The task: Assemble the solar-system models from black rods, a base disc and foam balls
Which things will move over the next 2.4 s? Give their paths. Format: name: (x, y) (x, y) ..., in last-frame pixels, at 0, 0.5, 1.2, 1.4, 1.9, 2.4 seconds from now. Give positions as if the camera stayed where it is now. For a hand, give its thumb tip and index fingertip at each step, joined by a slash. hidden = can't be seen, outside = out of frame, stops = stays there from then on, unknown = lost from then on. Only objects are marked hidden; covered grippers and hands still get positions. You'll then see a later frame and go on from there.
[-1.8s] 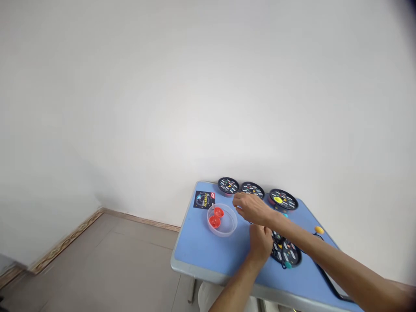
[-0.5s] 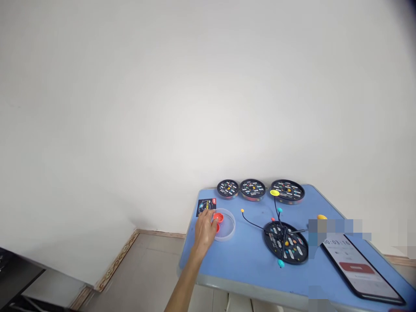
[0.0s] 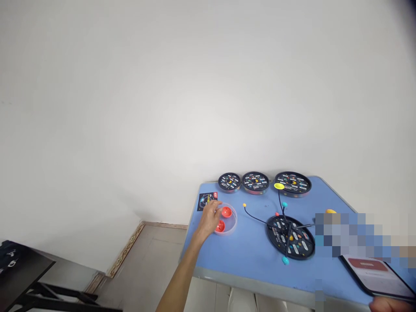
tiny yellow planet ball: hidden (343, 283) (317, 263) (313, 261) (291, 235) hidden
left hand: (220, 209)/(224, 204) (268, 238)/(276, 237) (292, 235)/(299, 239) (292, 235)/(300, 239) (295, 237)/(302, 237) (298, 239)/(304, 238)

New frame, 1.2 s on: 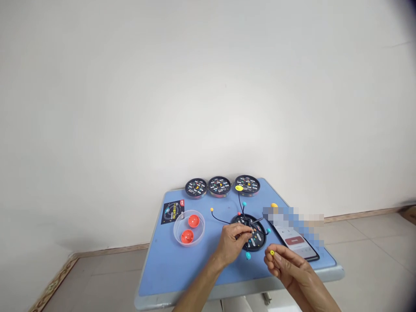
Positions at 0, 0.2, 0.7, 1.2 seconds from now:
tiny yellow planet ball: (272, 252) (269, 252) (252, 232) hidden
right hand: (274, 249)/(269, 250) (270, 250)/(266, 251) (253, 224)/(252, 235) (256, 224)/(256, 239)

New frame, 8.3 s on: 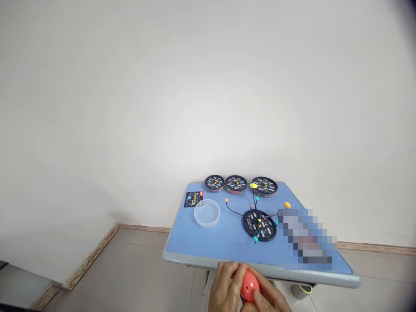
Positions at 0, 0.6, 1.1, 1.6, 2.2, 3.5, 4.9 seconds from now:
red sun hemisphere: (251, 284) (261, 275) (258, 270) (255, 269) (257, 273) (293, 223) (264, 206)
red sun hemisphere: (247, 289) (257, 278) (254, 272) (251, 272) (253, 276) (291, 230) (264, 211)
left hand: (249, 293)/(245, 266) (263, 287)/(259, 260) (271, 289)/(252, 250) (265, 291)/(250, 252) (266, 290)/(253, 256) (239, 230)/(240, 226) (257, 218)/(262, 212)

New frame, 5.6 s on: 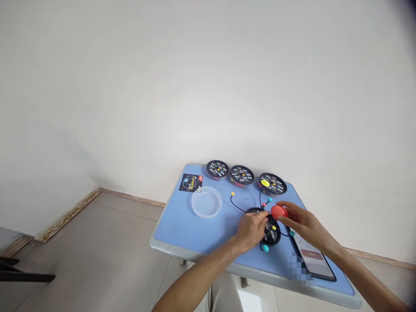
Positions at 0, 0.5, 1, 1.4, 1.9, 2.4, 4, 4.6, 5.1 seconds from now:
left hand: (266, 219)/(273, 214) (267, 217)/(275, 215) (265, 218)/(274, 215) (265, 221)/(269, 220) (266, 222)/(267, 218) (266, 222)/(269, 220) (268, 221)/(271, 221) (264, 220)/(266, 218) (242, 224)/(246, 229)
right hand: (276, 214)/(274, 207) (275, 215)/(270, 206) (272, 215)/(265, 210) (273, 216)/(264, 209) (272, 215)/(264, 209) (274, 216)/(266, 207) (273, 215)/(268, 212) (276, 211)/(274, 204) (304, 238)/(314, 259)

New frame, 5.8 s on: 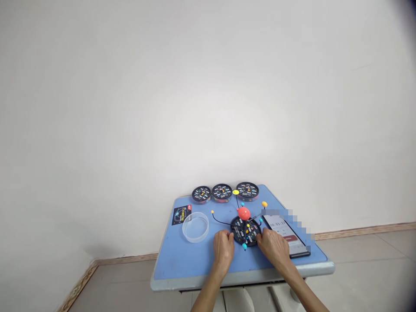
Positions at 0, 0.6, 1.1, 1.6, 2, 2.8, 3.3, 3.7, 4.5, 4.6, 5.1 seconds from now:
solar-system model with black base and rods: (246, 231) (245, 233) (244, 236) (222, 227) (196, 225) stops
red sun hemisphere: (244, 211) (243, 213) (244, 215) (226, 208) (197, 205) (192, 209) stops
red sun hemisphere: (244, 217) (243, 218) (245, 221) (226, 213) (196, 211) (192, 214) stops
tiny yellow planet ball: (248, 226) (247, 228) (248, 231) (230, 224) (198, 219) stops
left hand: (230, 235)/(234, 240) (229, 236)/(234, 238) (231, 238)/(232, 237) (211, 230)/(210, 231) (187, 230)/(185, 230) (186, 233)/(184, 234) (186, 232)/(183, 233) (187, 232)/(184, 234) (186, 230)/(185, 228) stops
right hand: (263, 234)/(263, 239) (262, 237)/(262, 243) (260, 239)/(261, 249) (238, 229)/(239, 237) (212, 224)/(213, 229) (208, 226)/(211, 228) (206, 228)/(210, 225) (206, 226)/(210, 224) (206, 219)/(209, 216) stops

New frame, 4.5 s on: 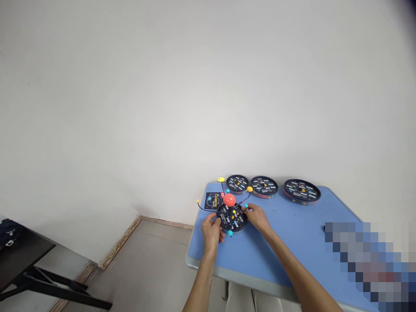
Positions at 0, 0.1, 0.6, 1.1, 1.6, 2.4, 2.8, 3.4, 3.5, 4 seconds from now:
solar-system model with black base and rods: (232, 217) (232, 217) (231, 216) (232, 216) (231, 209) (212, 194) stops
clear round plastic container: hidden hidden hidden (231, 229) (228, 225) (208, 202) (209, 200) stops
red sun hemisphere: (229, 198) (229, 197) (228, 197) (230, 197) (231, 190) (210, 179) stops
red sun hemisphere: (229, 204) (229, 203) (228, 202) (230, 202) (231, 195) (210, 183) stops
tiny yellow planet ball: (234, 211) (235, 210) (234, 209) (236, 210) (238, 203) (217, 187) (216, 183) stops
left hand: (220, 216)/(218, 213) (220, 216)/(218, 213) (220, 216)/(216, 211) (221, 218)/(222, 216) (221, 210)/(221, 212) (205, 194)/(207, 197) (206, 194)/(207, 196) stops
right hand: (242, 210)/(244, 206) (241, 210)/(244, 206) (238, 209)/(240, 207) (240, 212)/(243, 215) (243, 204)/(239, 209) (218, 189)/(220, 185) unknown

